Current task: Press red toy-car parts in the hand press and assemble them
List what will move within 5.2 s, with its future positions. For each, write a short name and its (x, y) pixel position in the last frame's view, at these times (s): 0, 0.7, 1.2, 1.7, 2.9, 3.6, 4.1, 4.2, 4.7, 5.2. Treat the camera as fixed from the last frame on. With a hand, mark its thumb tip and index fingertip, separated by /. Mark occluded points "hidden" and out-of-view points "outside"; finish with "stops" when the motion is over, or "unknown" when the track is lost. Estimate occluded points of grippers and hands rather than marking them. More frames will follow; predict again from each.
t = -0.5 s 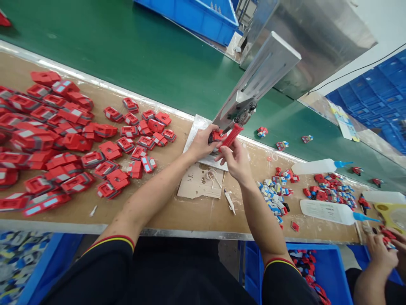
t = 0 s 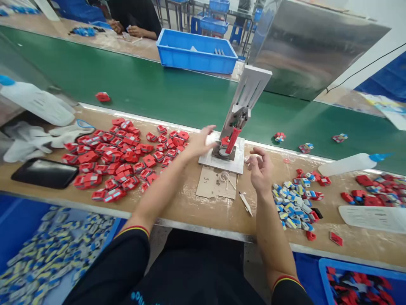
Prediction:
red toy car body: (184, 149) (191, 149) (206, 162) (217, 171) (218, 174) (217, 173) (218, 174) (219, 174) (216, 173) (214, 168)
left hand: (212, 144)/(214, 129) (193, 152)/(189, 144) (208, 164)/(206, 159) (221, 179)/(217, 170) (222, 181)/(219, 172) (220, 180)/(220, 172) (221, 182)/(222, 174) (221, 182)/(222, 174) (218, 179)/(220, 172) (215, 174)/(213, 163)
right hand: (247, 156)/(248, 150) (221, 180)/(219, 181) (225, 173)/(221, 175) (241, 173)/(245, 177) (238, 175)/(241, 178) (237, 176)/(241, 179) (228, 178)/(232, 182) (229, 178)/(233, 182) (236, 176)/(239, 180) (292, 176)/(293, 178)

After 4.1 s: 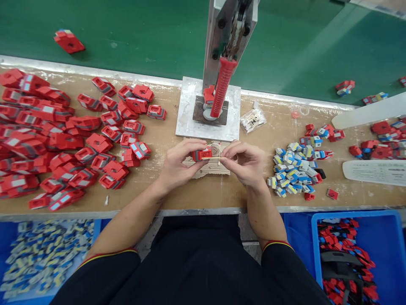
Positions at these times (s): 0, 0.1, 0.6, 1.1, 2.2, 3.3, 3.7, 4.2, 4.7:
red toy car body: (202, 154) (203, 154) (198, 153) (191, 146) (195, 159) (201, 164) (199, 165) (188, 149) (221, 205)
blue, white and yellow toy part: hidden hidden hidden hidden (216, 158) (204, 180) (201, 181) (173, 144) (210, 194)
cotton swab: (214, 158) (215, 157) (228, 151) (224, 155) stops
left hand: (209, 161)/(209, 150) (209, 160)/(209, 150) (205, 156)/(206, 147) (199, 152)/(193, 136) (205, 164)/(199, 150) (204, 200)/(203, 151) (206, 192)/(197, 158) (157, 126)/(193, 147) (207, 176)/(225, 201)
right hand: (218, 158)/(224, 162) (219, 157)/(225, 161) (230, 152)/(234, 156) (310, 141)/(309, 143) (208, 169)/(214, 152) (204, 188)/(200, 151) (206, 189)/(199, 154) (204, 170)/(206, 132) (239, 215)/(204, 192)

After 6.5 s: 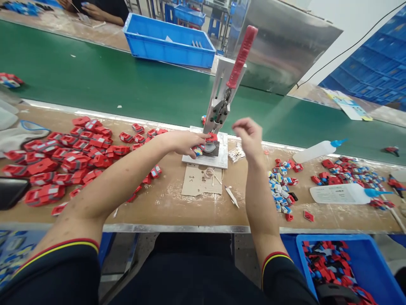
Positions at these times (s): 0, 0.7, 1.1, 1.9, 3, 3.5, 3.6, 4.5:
red-handled press lever: (242, 58) (242, 58) (242, 58) (240, 57) (214, 135) stops
assembled red toy car: (211, 138) (239, 142) (238, 130) (265, 136) stops
red toy car body: (195, 149) (200, 133) (208, 135) stops
blue, white and yellow toy part: (198, 152) (195, 139) (206, 142) hidden hidden hidden hidden hidden
left hand: (193, 156)/(205, 148) (198, 146)/(196, 130) (206, 143)/(206, 131) (209, 143)/(209, 133) (211, 144)/(210, 134) (208, 144)/(209, 132) (207, 146)/(208, 130) (174, 146)/(176, 136)
right hand: (229, 123)/(227, 121) (244, 138)/(240, 135) (238, 129)/(234, 124) (231, 83)/(234, 64) (203, 143)/(208, 143) unknown

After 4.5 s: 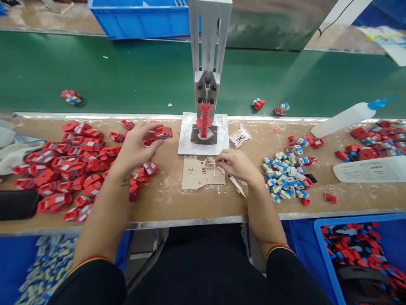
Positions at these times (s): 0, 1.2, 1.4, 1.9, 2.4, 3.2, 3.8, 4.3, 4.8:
red toy car body: (163, 132) (189, 155) (194, 164) (196, 168) (194, 167) (194, 164) (194, 164) (191, 162) (185, 155)
cotton swab: (218, 166) (217, 158) (216, 160) (204, 164) (207, 163) (206, 164) (205, 165) (212, 162) (218, 167)
left hand: (164, 140)/(164, 128) (194, 162)/(189, 150) (201, 168)/(196, 159) (203, 171)/(199, 162) (201, 169)/(198, 162) (201, 168)/(199, 161) (200, 167)/(198, 161) (198, 165)/(195, 158) (187, 161)/(184, 147)
right hand: (216, 162)/(214, 165) (218, 156)/(221, 158) (219, 157)/(227, 159) (206, 161)/(212, 164) (213, 161)/(216, 164) (210, 163)/(215, 165) (206, 163)/(211, 167) (212, 162)/(213, 164) (268, 167)/(270, 163)

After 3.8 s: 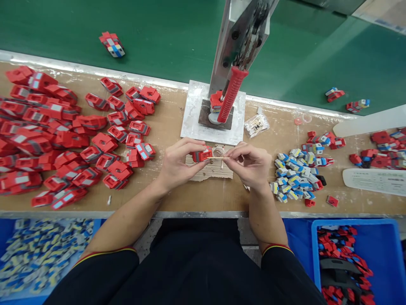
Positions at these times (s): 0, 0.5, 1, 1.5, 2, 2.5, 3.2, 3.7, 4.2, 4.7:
red toy car body: (202, 154) (199, 151) (194, 143) (197, 150) (202, 157) (210, 162) (217, 170) (221, 178) (235, 199) (249, 182)
blue, white and yellow toy part: hidden hidden (292, 166) (270, 155) (230, 159) (219, 166) (224, 185) (225, 193) (241, 214) (251, 195)
cotton swab: (218, 158) (223, 153) (228, 160) stops
left hand: (210, 160)/(208, 151) (208, 156)/(204, 147) (197, 151)/(193, 132) (202, 158)/(201, 139) (205, 171)/(203, 141) (214, 175)/(213, 155) (222, 190)/(222, 163) (222, 193)/(227, 170) (243, 217)/(245, 195) (259, 196)/(262, 182)
right hand: (220, 157)/(226, 162) (224, 153)/(224, 156) (284, 166)/(286, 161) (262, 161)/(268, 151) (225, 177)/(231, 150) (214, 174)/(216, 165) (261, 176)/(227, 163) (248, 168)/(223, 173) (284, 175)/(244, 189) (251, 165)/(228, 161)

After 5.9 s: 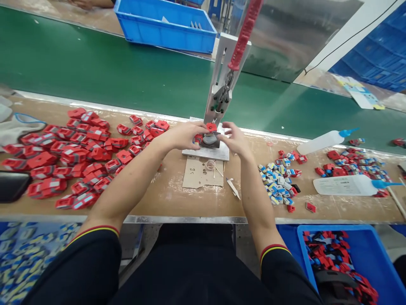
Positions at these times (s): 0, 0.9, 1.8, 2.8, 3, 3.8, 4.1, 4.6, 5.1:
red-handled press lever: (245, 34) (245, 34) (245, 34) (224, 125) (223, 129) (215, 131) (214, 127) stops
red toy car body: (211, 128) (273, 154) hidden (254, 124) stops
red toy car body: (198, 138) (202, 115) (197, 120) (208, 127) stops
red toy car body: (157, 131) (157, 131) (157, 131) (157, 131) (157, 131) (157, 131) (157, 131) (164, 128) (189, 147)
left hand: (198, 146)/(210, 134) (191, 106)/(196, 107) (202, 132)/(203, 120) (211, 135)/(212, 125) (211, 136)/(212, 126) (212, 137)/(212, 126) (210, 138)/(211, 126) (165, 133)/(169, 126) (190, 156)/(180, 141)
right hand: (216, 136)/(220, 127) (269, 154)/(250, 149) (234, 108)/(232, 104) (213, 125)/(210, 124) (214, 132)/(209, 131) (204, 135)/(209, 139) (208, 134)/(210, 131) (219, 158)/(217, 157) (215, 164)/(212, 166)

